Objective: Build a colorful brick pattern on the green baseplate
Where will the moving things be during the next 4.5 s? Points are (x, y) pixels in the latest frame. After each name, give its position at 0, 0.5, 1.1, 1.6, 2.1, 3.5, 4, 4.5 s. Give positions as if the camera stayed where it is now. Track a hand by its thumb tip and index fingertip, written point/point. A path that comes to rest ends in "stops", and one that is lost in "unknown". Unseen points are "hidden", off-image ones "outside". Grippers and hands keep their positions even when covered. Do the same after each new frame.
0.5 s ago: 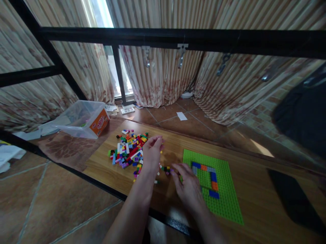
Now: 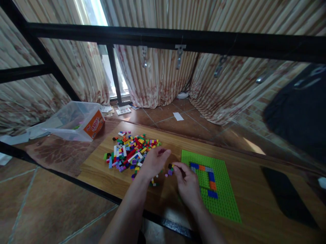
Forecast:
tiny green brick: hidden (179, 168) hidden hidden (175, 177) stops
small black brick: hidden hidden hidden (166, 155) (187, 166) hidden hidden hidden
left hand: (171, 151)/(170, 157) (180, 161)/(179, 166) (169, 159)/(173, 158) (167, 157)/(172, 153) (188, 168)/(187, 166) (217, 186)/(215, 189) stops
right hand: (175, 167)/(170, 167) (183, 164)/(178, 163) (177, 169)/(172, 168) (175, 173)/(170, 164) (187, 171)/(185, 166) (219, 190)/(214, 189) (218, 189)/(213, 189) (216, 188)/(213, 189)

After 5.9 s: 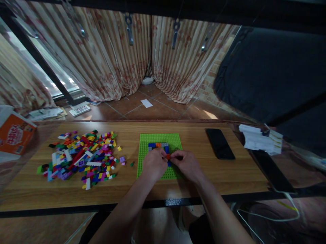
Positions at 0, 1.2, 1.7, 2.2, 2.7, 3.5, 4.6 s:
left hand: (164, 159)/(167, 158) (165, 159)/(166, 158) (163, 160)/(166, 159) (163, 161)/(165, 159) (164, 163)/(165, 159) (112, 141)/(116, 139) (84, 135)/(88, 136)
right hand: (171, 159)/(169, 159) (170, 158)/(168, 158) (170, 158)/(167, 159) (170, 160)/(167, 162) (169, 160)/(167, 162) (155, 159)/(156, 150) (161, 153)/(159, 150)

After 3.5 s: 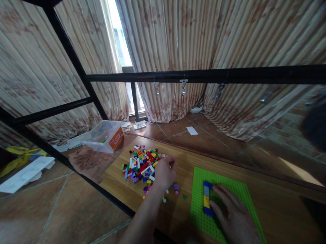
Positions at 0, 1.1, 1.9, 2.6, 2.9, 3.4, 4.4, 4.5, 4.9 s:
yellow rectangular brick: hidden hidden (239, 196) (252, 197) (253, 198) (256, 201) hidden hidden hidden
left hand: (174, 163)/(176, 162) (157, 151)/(157, 152) (220, 188)/(222, 199) (213, 191)/(212, 180) (236, 238)/(238, 198) (240, 235)/(239, 189) (203, 182)/(210, 173) (206, 183)/(212, 175) (217, 188)/(224, 185)
right hand: (214, 203)/(214, 190) (225, 200)/(220, 193) (240, 199)/(235, 192) (253, 200)/(249, 194) (255, 202)/(249, 195) (257, 204)/(251, 196) (238, 196)/(229, 188) (235, 194)/(227, 189) (233, 193)/(229, 192)

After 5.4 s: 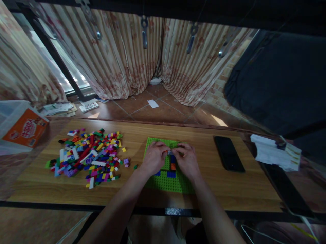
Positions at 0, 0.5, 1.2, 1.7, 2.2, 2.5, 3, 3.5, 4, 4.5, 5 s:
yellow rectangular brick: hidden hidden hidden hidden hidden hidden hidden (183, 159) (183, 160) (183, 153) (180, 151)
left hand: (166, 152)/(172, 152) (168, 161)/(173, 148) (172, 182)/(170, 144) (172, 182)/(170, 144) (170, 174)/(171, 150) (172, 169)/(171, 154) (172, 165)/(171, 153) (153, 146)/(153, 138) (147, 154)/(151, 147) (152, 159)/(157, 151) (154, 160)/(160, 153)
right hand: (174, 150)/(171, 151) (175, 152)/(172, 152) (176, 152)/(173, 153) (175, 153)/(172, 153) (174, 154)/(172, 155) (174, 154)/(171, 155) (174, 154)/(171, 155) (189, 149)/(185, 146) (184, 162)/(182, 158) (182, 154)/(183, 154) (179, 153)/(178, 151)

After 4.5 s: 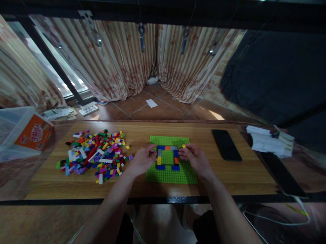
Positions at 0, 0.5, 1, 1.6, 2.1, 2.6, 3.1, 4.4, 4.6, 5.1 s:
yellow rectangular brick: (184, 146) (180, 145) (166, 152) (167, 152) (167, 152) (168, 151) (168, 151) hidden hidden hidden
left hand: (155, 154)/(159, 147) (157, 154)/(162, 149) (158, 154)/(162, 149) (158, 152)/(161, 146) (165, 153)/(168, 148) (165, 153)/(167, 150) (165, 152)/(167, 150) (162, 149)/(161, 146) stops
right hand: (183, 147)/(184, 148) (180, 147)/(179, 145) (166, 153)/(164, 151) (178, 147)/(178, 145) (183, 146)/(182, 147) (183, 146)/(181, 147) (183, 146)/(180, 147) (168, 148)/(168, 147) stops

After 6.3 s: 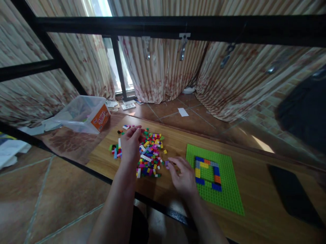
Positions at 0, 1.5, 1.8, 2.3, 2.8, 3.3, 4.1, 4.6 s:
green square brick: hidden hidden hidden hidden hidden hidden (142, 140) (183, 160)
left hand: (143, 129)/(142, 127) (124, 130)/(123, 129) (124, 131)/(123, 130) (89, 133)/(86, 131) (89, 134)/(86, 132) (87, 134)/(84, 132) (122, 132)/(125, 129) (183, 163)/(184, 162)
right hand: (171, 164)/(167, 160) (173, 155)/(172, 149) (169, 160)/(167, 155) (155, 163)/(152, 158) (139, 149)/(136, 146) (154, 132)/(152, 130) (143, 141)/(141, 135) (183, 163)/(182, 160)

